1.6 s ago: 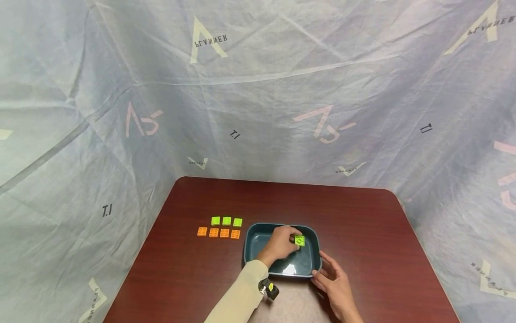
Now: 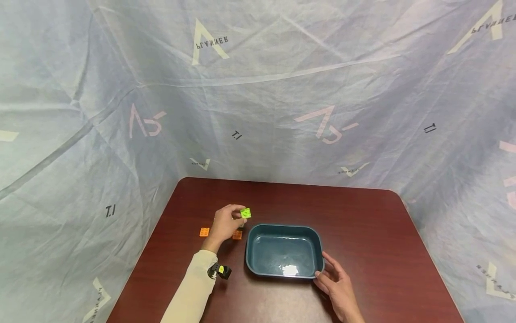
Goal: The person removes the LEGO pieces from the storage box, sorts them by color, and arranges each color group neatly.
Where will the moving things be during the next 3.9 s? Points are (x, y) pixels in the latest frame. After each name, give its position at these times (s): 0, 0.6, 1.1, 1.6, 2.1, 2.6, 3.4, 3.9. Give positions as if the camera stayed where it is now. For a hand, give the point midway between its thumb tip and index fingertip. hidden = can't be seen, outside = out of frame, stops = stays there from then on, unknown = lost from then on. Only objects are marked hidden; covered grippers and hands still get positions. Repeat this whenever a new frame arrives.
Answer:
lime green square LEGO piece: (246, 214) (223, 213) (213, 215) (207, 214) (207, 212) (205, 213) (207, 220) (208, 220)
left hand: (246, 215) (224, 214) (216, 214) (210, 216) (208, 213) (206, 213) (209, 220) (210, 221)

